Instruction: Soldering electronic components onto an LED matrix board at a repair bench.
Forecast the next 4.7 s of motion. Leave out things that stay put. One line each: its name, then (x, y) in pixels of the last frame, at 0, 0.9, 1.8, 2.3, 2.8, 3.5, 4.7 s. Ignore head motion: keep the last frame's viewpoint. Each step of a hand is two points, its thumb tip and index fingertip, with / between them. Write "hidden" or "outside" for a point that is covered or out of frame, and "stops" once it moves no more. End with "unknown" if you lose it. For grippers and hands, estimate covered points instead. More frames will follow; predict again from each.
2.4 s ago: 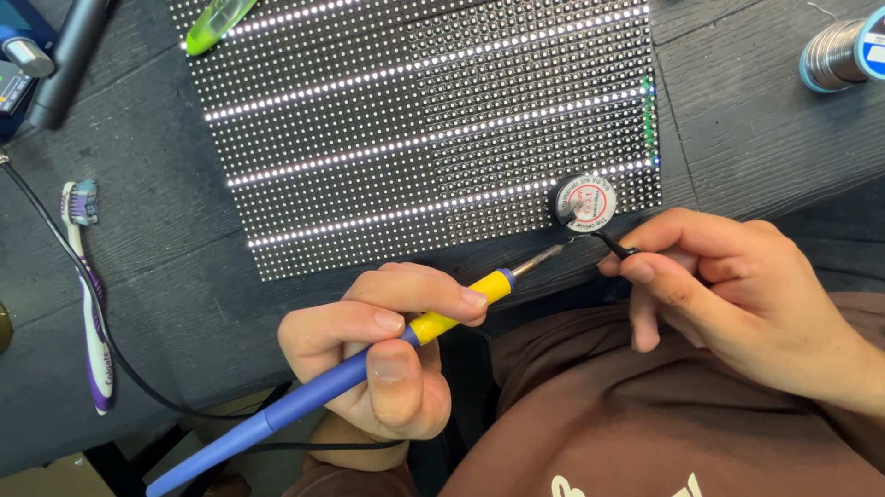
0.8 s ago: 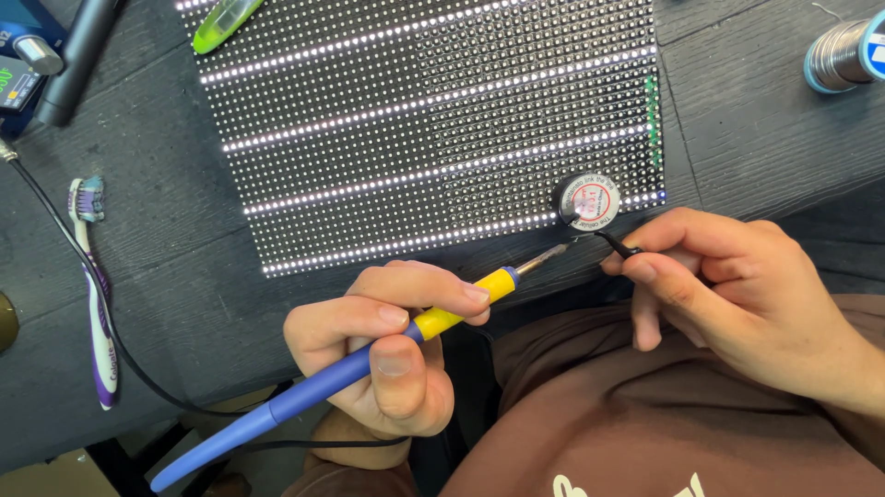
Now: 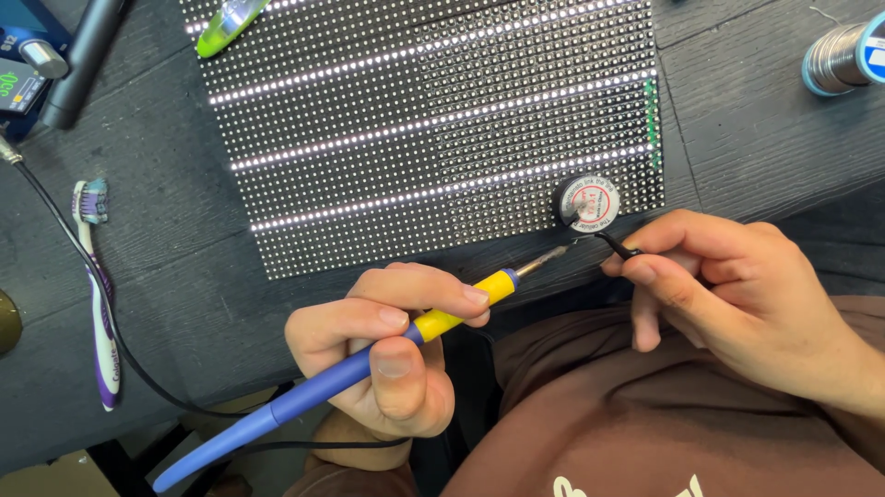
left hand: (396, 341)/(382, 319) (389, 339)/(381, 320) (382, 345)/(376, 322) stops

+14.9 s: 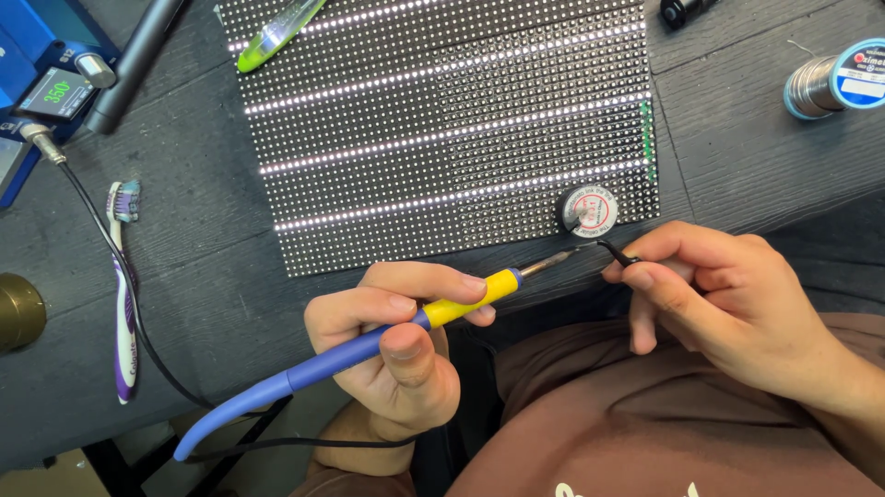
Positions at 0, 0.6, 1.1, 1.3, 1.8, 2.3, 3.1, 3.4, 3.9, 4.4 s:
left hand: (401, 333)/(395, 306) (401, 333)/(395, 306) (400, 335)/(395, 307) (399, 338)/(394, 310) (397, 337)/(392, 310) (397, 337)/(392, 306) (380, 337)/(392, 309) stops

